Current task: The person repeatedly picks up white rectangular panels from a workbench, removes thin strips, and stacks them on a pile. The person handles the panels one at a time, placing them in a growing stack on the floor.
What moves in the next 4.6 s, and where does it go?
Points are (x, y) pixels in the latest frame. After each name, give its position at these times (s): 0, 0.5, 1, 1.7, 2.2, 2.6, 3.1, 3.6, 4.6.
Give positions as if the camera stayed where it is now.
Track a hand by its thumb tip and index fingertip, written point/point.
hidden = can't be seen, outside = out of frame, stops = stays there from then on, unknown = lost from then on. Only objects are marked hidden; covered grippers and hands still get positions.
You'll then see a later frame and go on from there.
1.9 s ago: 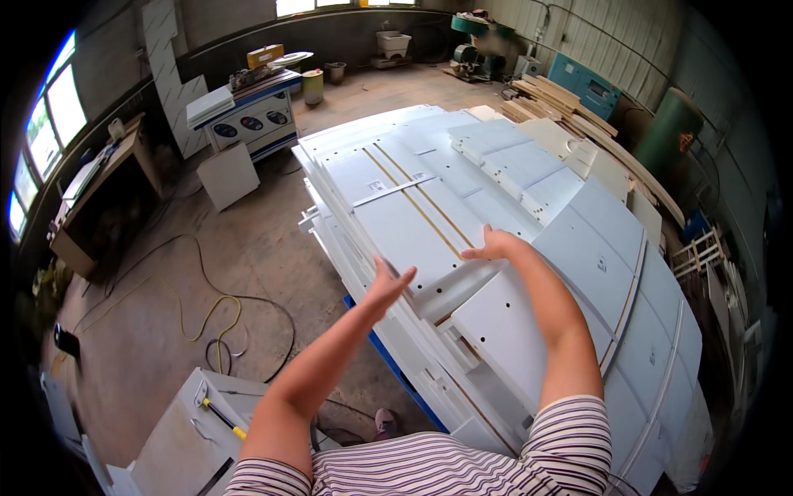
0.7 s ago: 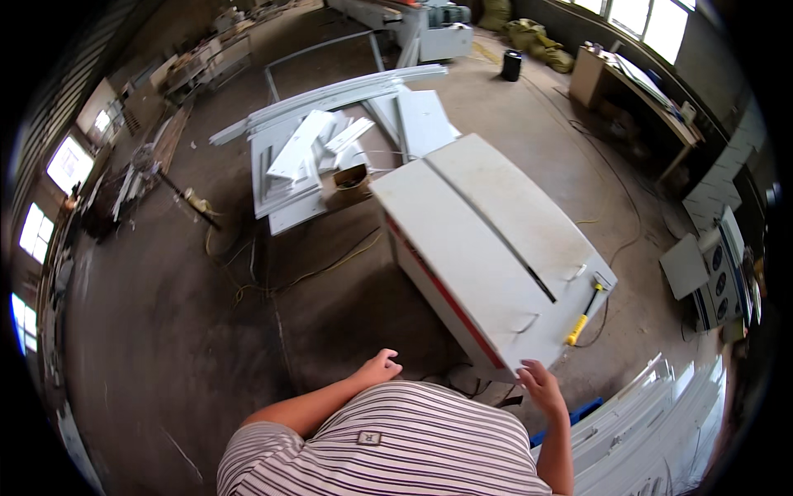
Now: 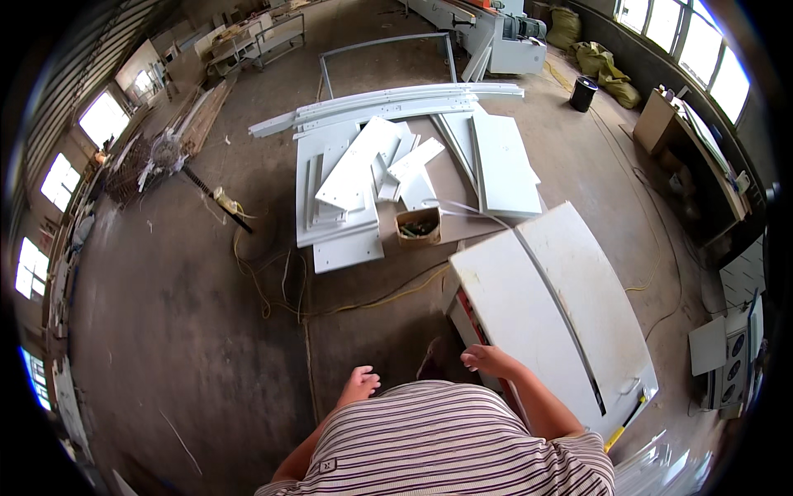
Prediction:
long white drilled panel: (357, 162) (357, 162) (357, 162) (386, 161) (436, 162) (470, 167) (455, 160) stops
left hand: (374, 376)/(370, 369) (336, 326)/(338, 329) (317, 224)/(315, 233) (368, 179)/(371, 180) (415, 187)/(420, 191) (418, 211)/(419, 215) (343, 217)/(320, 207) (338, 222)/(311, 214) (343, 217)/(337, 230)
right hand: (464, 355)/(465, 359) (446, 281)/(448, 289) (417, 252)/(420, 259) (412, 164)/(404, 179) (450, 179)/(449, 190) (488, 181)/(495, 189) (416, 174)/(433, 175) (397, 189)/(408, 176) (361, 208)/(373, 205)

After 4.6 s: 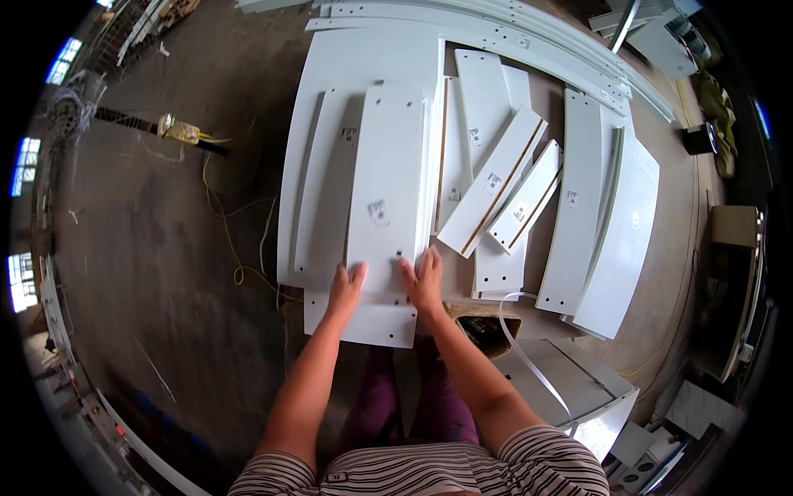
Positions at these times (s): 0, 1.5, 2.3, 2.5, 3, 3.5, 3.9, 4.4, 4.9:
bundle of white grooved panels: (330, 180) (313, 260) (398, 204) (401, 235) (403, 190) (406, 307) (472, 388) outside outside
left hand: (365, 264)/(350, 266) (308, 343)/(314, 341) (375, 275)/(369, 280) (378, 304)/(377, 302) (371, 258)/(370, 263) (373, 350)/(386, 344) (424, 392)/(435, 370) outside outside
right hand: (403, 261)/(425, 248) (354, 296)/(360, 310) (419, 259)/(424, 261) (425, 289)/(426, 288) (418, 248)/(428, 254) (421, 375)/(414, 353) (462, 446)/(452, 426) outside outside

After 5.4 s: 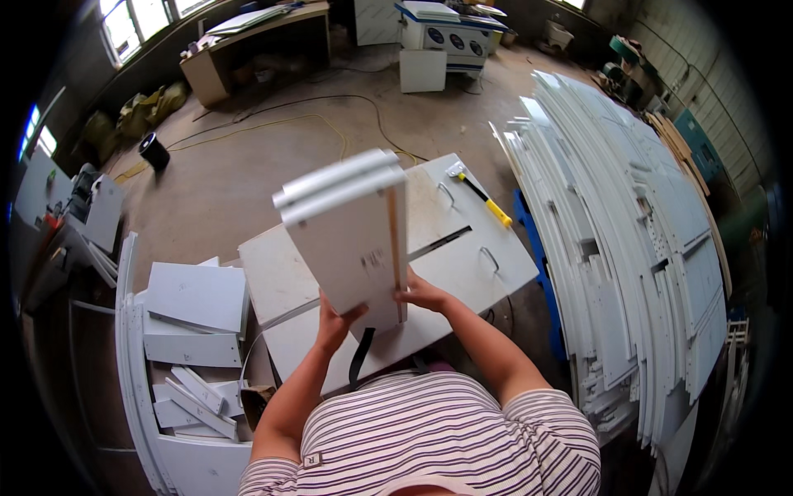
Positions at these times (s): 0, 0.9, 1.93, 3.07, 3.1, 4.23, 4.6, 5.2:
bundle of white grooved panels: (356, 246) (454, 272) (461, 266) (451, 271) (451, 271) (451, 271) (455, 268) (459, 267)
white plastic strap: (253, 343) hidden (325, 262) (396, 241) (394, 241) (448, 226) (443, 225) (446, 231)
left hand: (369, 307)/(361, 290) (450, 284)/(441, 289) (263, 271)/(261, 263) (264, 282)/(248, 229) (269, 282)/(255, 230) (364, 251)/(382, 230) (391, 256)/(407, 232) (341, 327)/(343, 306)
right hand: (392, 297)/(391, 261) (492, 286)/(499, 281) (460, 286)/(473, 246) (482, 215)/(480, 215) (478, 217)/(475, 218) (513, 279)/(520, 278) (507, 306)/(515, 321) (503, 309)/(493, 311)

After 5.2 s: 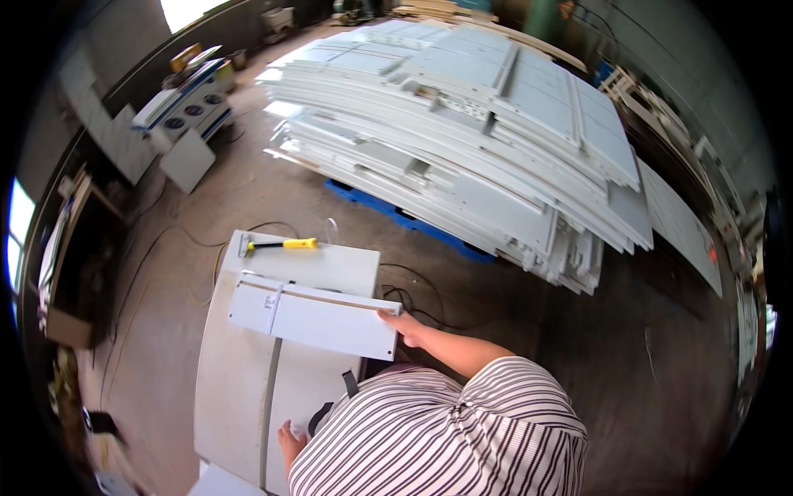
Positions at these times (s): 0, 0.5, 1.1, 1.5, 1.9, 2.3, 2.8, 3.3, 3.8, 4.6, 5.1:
bundle of white grooved panels: (315, 317) (313, 317) (314, 315) (297, 310) (277, 305) (271, 311) stops
white plastic strap: (275, 308) (275, 312) (276, 309) (255, 305) (238, 299) stops
white plastic strap: hidden hidden hidden hidden (274, 409) (244, 409) (273, 376) (247, 388) (222, 381) (268, 305) (268, 305)
left hand: (302, 436)/(286, 421) (311, 462)/(283, 459) (310, 461)/(282, 457) (290, 471)/(279, 491) outside/(278, 489) (222, 416)/(221, 406) (258, 415)/(274, 421) outside outside (264, 347)/(251, 336) (324, 362)/(324, 362)
right hand: (378, 313)/(378, 315) (381, 320)/(381, 318) (382, 319)/(383, 319) (360, 309)/(364, 304) (348, 299)/(358, 305) (347, 323)/(355, 327) (257, 336)/(242, 328) (298, 237)/(294, 237) (284, 289)/(284, 284) (378, 284)/(381, 281) (387, 300)/(391, 297)

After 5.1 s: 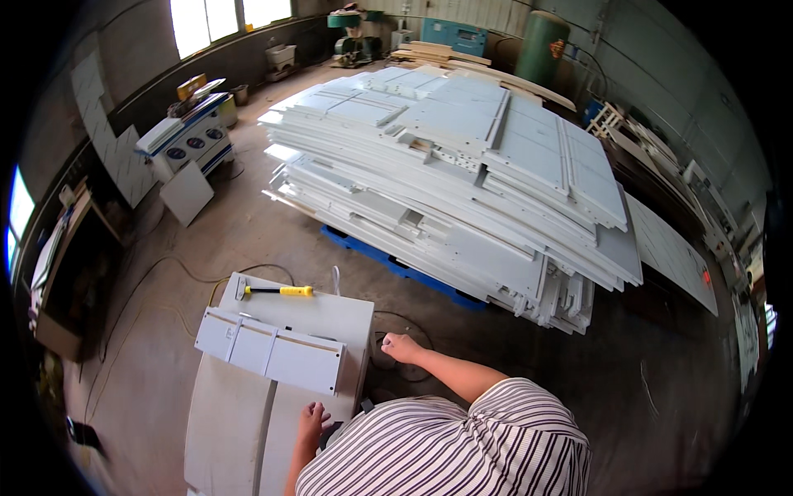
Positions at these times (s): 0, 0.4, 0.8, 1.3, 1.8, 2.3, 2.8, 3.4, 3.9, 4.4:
bundle of white grooved panels: (269, 351) (270, 352) (271, 352) (271, 353) (278, 365) (286, 358) (330, 196) (387, 102) (377, 85) (387, 88)
white plastic strap: (234, 339) (234, 340) (235, 338) (235, 337) (238, 346) (244, 344) (279, 186) (353, 83) (358, 70) (370, 75)
white plastic strap: (270, 351) (270, 352) (271, 351) (269, 351) (268, 359) (279, 350) (330, 190) (377, 90) (380, 76) (390, 81)
left hand: (320, 404)/(319, 404) (305, 380)/(319, 383) (301, 380)/(316, 381) (288, 386)/(302, 384) (283, 400)/(295, 400) (270, 386)/(288, 374) (314, 237)/(320, 230) (368, 111)/(374, 115) (374, 99)/(373, 106) (372, 99)/(371, 87)
right hand: (382, 347)/(385, 345) (404, 368)/(408, 366) (415, 368)/(419, 367) (410, 343)/(414, 344) (327, 332)/(329, 347) (321, 359)/(306, 347) (383, 214)/(360, 193) (414, 96)/(409, 107) (396, 94)/(404, 83) (395, 101)/(401, 92)

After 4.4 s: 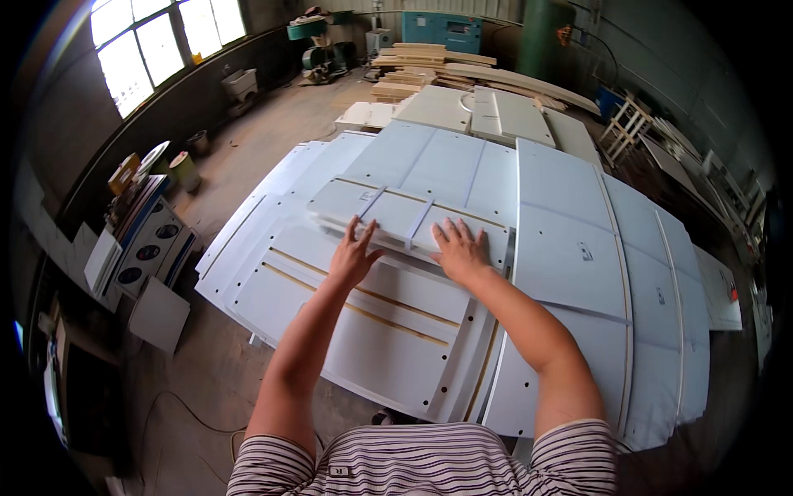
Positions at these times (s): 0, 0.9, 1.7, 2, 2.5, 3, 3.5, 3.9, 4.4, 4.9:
bundle of white grooved panels: (409, 222) (421, 227) (326, 259) (292, 193) (323, 157) (349, 161) hidden hidden hidden hidden
white plastic strap: (368, 205) (381, 211) (286, 197) (268, 147) (324, 127) hidden hidden hidden hidden hidden
white plastic strap: (419, 221) (431, 230) (298, 227) (270, 167) (319, 144) hidden hidden hidden hidden hidden
left hand: (383, 254)/(375, 222) (445, 242)/(450, 255) (282, 260)/(289, 269) (251, 191)/(267, 195) (291, 170)/(299, 175) (294, 152)/(294, 139) (313, 318)/(332, 313) (358, 452)/(387, 461) (335, 463)/(356, 465) outside
right hand: (433, 257)/(438, 227) (473, 224)/(496, 226) (332, 266)/(355, 267) (287, 193)/(312, 194) (293, 205)/(311, 189) (349, 363)/(370, 355) (355, 481)/(361, 477) outside (330, 478)/(334, 477) outside

